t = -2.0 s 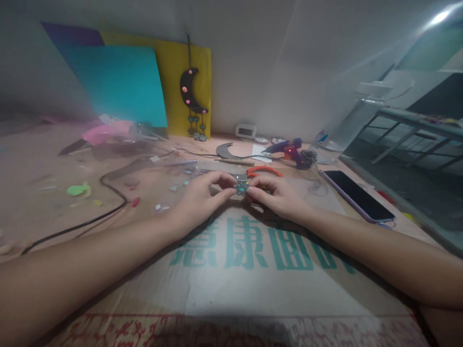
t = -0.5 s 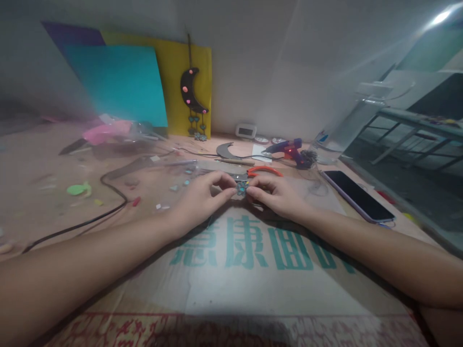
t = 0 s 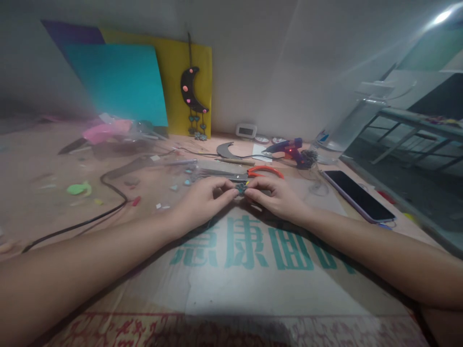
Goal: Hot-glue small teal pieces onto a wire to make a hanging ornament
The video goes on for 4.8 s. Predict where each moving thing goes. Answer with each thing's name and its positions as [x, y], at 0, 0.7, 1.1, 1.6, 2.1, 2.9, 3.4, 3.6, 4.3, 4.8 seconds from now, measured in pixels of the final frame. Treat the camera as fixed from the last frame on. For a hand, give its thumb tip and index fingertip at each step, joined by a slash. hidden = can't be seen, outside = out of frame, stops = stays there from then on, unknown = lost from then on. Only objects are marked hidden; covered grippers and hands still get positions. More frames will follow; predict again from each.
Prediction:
left hand: [237, 191]/[235, 198] [237, 191]/[240, 185] [237, 192]/[239, 187] [236, 195]/[234, 196] [237, 195]/[236, 200] [230, 189]/[235, 186] [240, 189]/[234, 202] [242, 190]/[235, 202] [237, 191]/[235, 196] [237, 185]/[237, 203]
right hand: [246, 191]/[249, 199] [246, 193]/[246, 199] [246, 193]/[246, 199] [247, 193]/[245, 189] [249, 186]/[249, 189] [249, 187]/[250, 189] [247, 193]/[248, 196] [247, 195]/[247, 197] [249, 194]/[245, 185] [249, 195]/[245, 195]

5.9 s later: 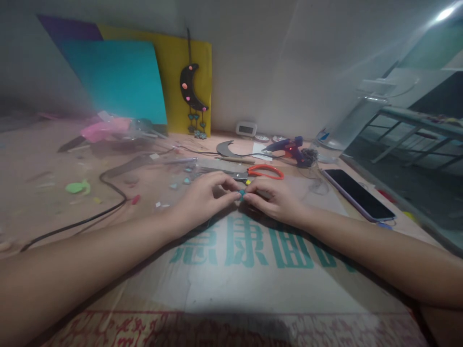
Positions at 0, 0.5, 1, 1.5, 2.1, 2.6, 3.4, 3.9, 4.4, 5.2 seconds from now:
left hand: [240, 194]/[236, 194] [235, 191]/[236, 197] [237, 196]/[234, 197] [232, 197]/[233, 198] [232, 189]/[234, 193] [237, 195]/[232, 194] [230, 199]/[232, 199] [226, 182]/[226, 187] [237, 193]/[233, 195] [230, 198]/[232, 199]

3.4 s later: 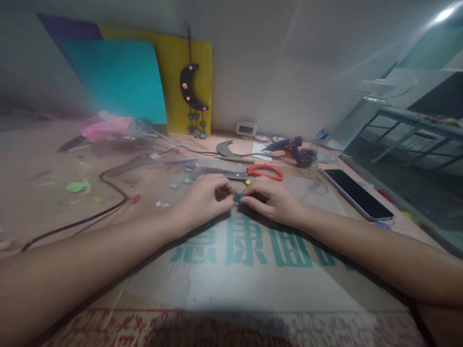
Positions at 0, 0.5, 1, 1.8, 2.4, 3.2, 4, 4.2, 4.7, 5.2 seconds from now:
left hand: [230, 198]/[232, 199] [226, 181]/[226, 187] [237, 193]/[233, 195] [230, 198]/[232, 198] [238, 196]/[234, 197] [231, 195]/[236, 195] [231, 178]/[226, 190] [231, 181]/[227, 188] [224, 184]/[223, 188] [229, 183]/[224, 187]

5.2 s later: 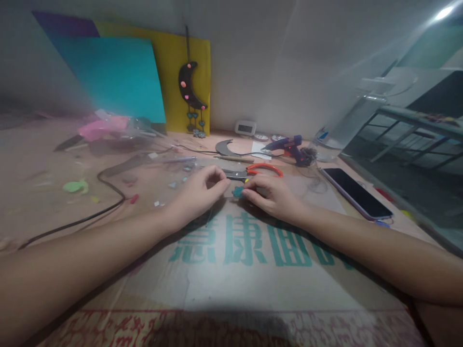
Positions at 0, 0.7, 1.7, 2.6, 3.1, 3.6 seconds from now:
small teal star piece: [237, 192] [240, 189] [241, 190] [236, 182] [230, 176] [239, 196]
short piece of twine: hidden hidden hidden hidden [240, 193] [244, 183]
left hand: [228, 182]/[223, 186] [234, 187]/[229, 192] [237, 192]/[236, 200] [234, 183]/[232, 184] [230, 175]/[226, 180] [243, 191]/[235, 196]
right hand: [243, 192]/[245, 196] [246, 189]/[248, 194] [244, 193]/[246, 196] [237, 204]/[238, 195] [257, 185]/[253, 189] [258, 177]/[253, 175]

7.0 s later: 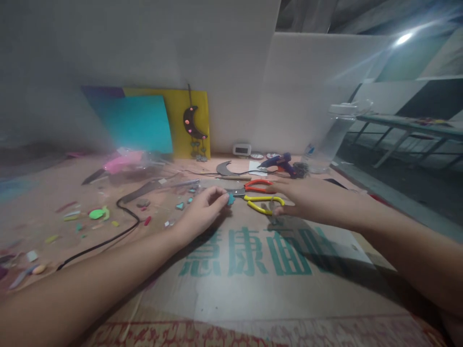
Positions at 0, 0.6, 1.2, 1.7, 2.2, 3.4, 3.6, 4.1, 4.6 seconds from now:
small teal star piece: [231, 200] [231, 200] [233, 201] [235, 196] [234, 196] [226, 188] stops
dark blue hot glue gun: [279, 161] [279, 161] [279, 161] [279, 161] [279, 160] [260, 192] stops
left hand: [230, 196]/[226, 201] [232, 196]/[228, 201] [232, 197]/[231, 201] [232, 198]/[227, 205] [232, 197]/[227, 204] [218, 191]/[218, 196] stops

